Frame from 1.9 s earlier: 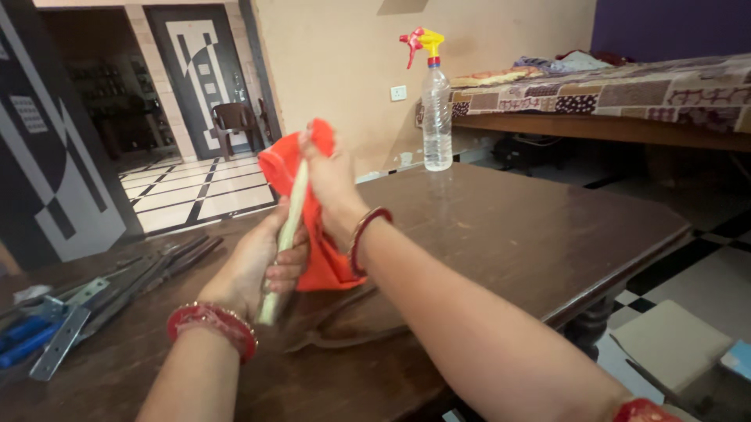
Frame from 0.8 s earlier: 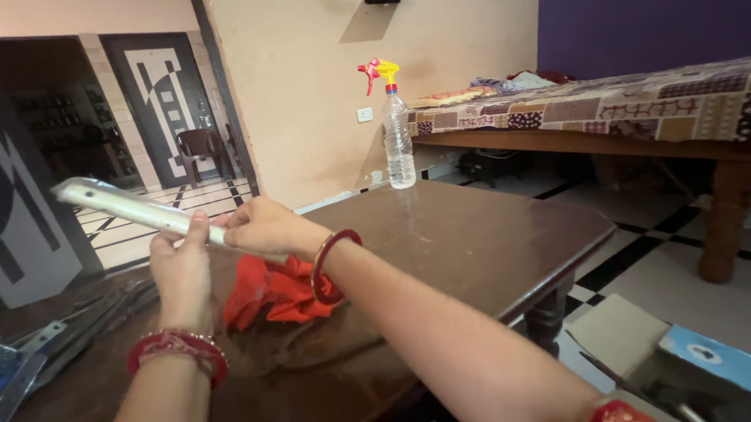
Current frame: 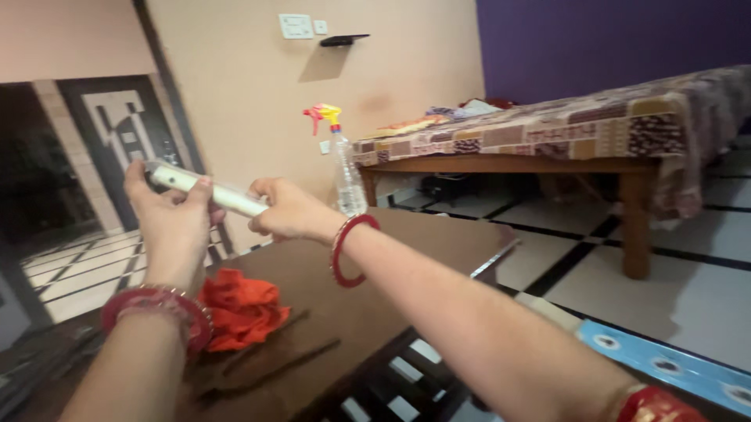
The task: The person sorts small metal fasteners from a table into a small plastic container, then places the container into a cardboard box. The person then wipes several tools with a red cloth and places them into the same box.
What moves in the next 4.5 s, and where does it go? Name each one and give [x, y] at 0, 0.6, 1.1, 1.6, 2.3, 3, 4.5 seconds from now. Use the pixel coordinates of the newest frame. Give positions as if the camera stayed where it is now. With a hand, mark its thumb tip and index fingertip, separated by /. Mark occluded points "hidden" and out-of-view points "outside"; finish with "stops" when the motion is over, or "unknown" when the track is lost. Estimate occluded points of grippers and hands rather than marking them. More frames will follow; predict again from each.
cream metal tube: [223, 197] [575, 278] [665, 358] [664, 399] [651, 405] [671, 394] hidden
left hand: [205, 184]/[148, 165] [490, 248]/[470, 237] [574, 328]/[561, 309] [600, 368]/[595, 356] [567, 373]/[562, 358] [462, 264]/[452, 266] outside
right hand: [247, 223]/[250, 210] [517, 277]/[522, 277] [618, 352]/[618, 349] [630, 396]/[633, 391] [598, 391]/[580, 375] [482, 262]/[469, 264] outside

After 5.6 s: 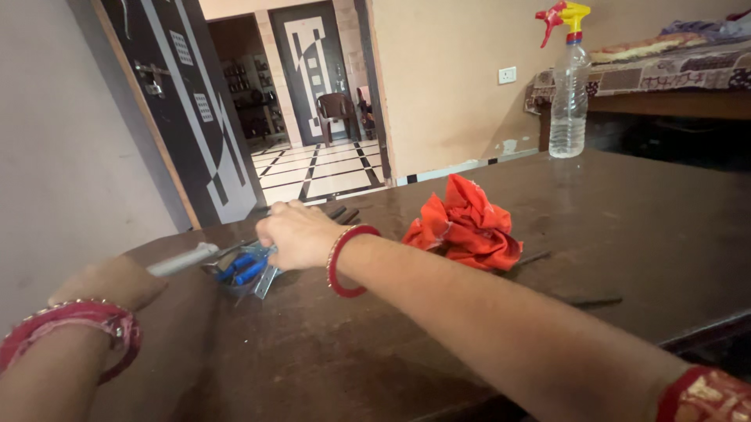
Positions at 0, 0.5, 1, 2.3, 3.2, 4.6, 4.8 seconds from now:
red cloth: [467, 229] [467, 229] [471, 235] [450, 260] [504, 261] hidden hidden
white metal tube: [170, 265] [277, 171] [362, 198] [356, 183] [320, 206] outside outside
left hand: [175, 265]/[152, 269] [270, 213]/[265, 213] [362, 209]/[365, 226] [346, 155]/[345, 177] [293, 171]/[295, 175] outside outside
right hand: [275, 262]/[270, 245] [366, 259]/[353, 218] [448, 220]/[434, 193] [382, 217]/[378, 195] [445, 261]/[433, 251] outside outside

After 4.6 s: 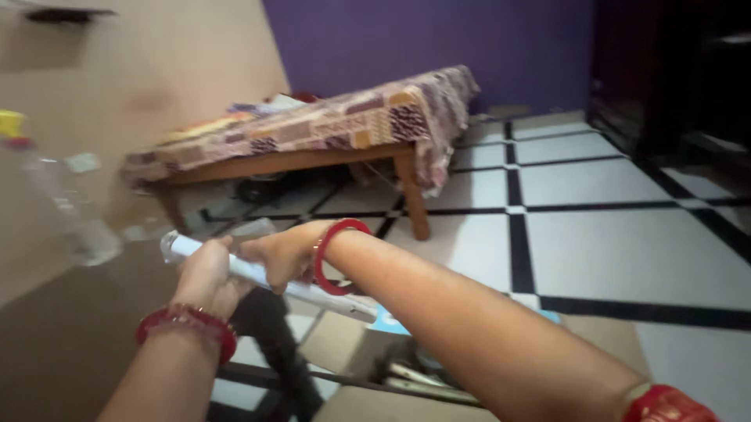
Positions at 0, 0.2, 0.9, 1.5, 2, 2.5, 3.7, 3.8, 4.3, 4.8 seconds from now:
white metal tube: [270, 279] [321, 294] [407, 330] hidden hidden hidden hidden hidden hidden hidden
left hand: [225, 238]/[230, 245] [293, 260]/[264, 269] [380, 331]/[368, 303] [379, 349]/[369, 341] [334, 310]/[324, 307] [93, 302]/[88, 312] unknown
right hand: [281, 291]/[241, 256] [335, 306]/[318, 295] [424, 340]/[423, 338] [415, 355]/[420, 345] [331, 313]/[329, 306] [136, 299]/[131, 289] outside outside outside outside

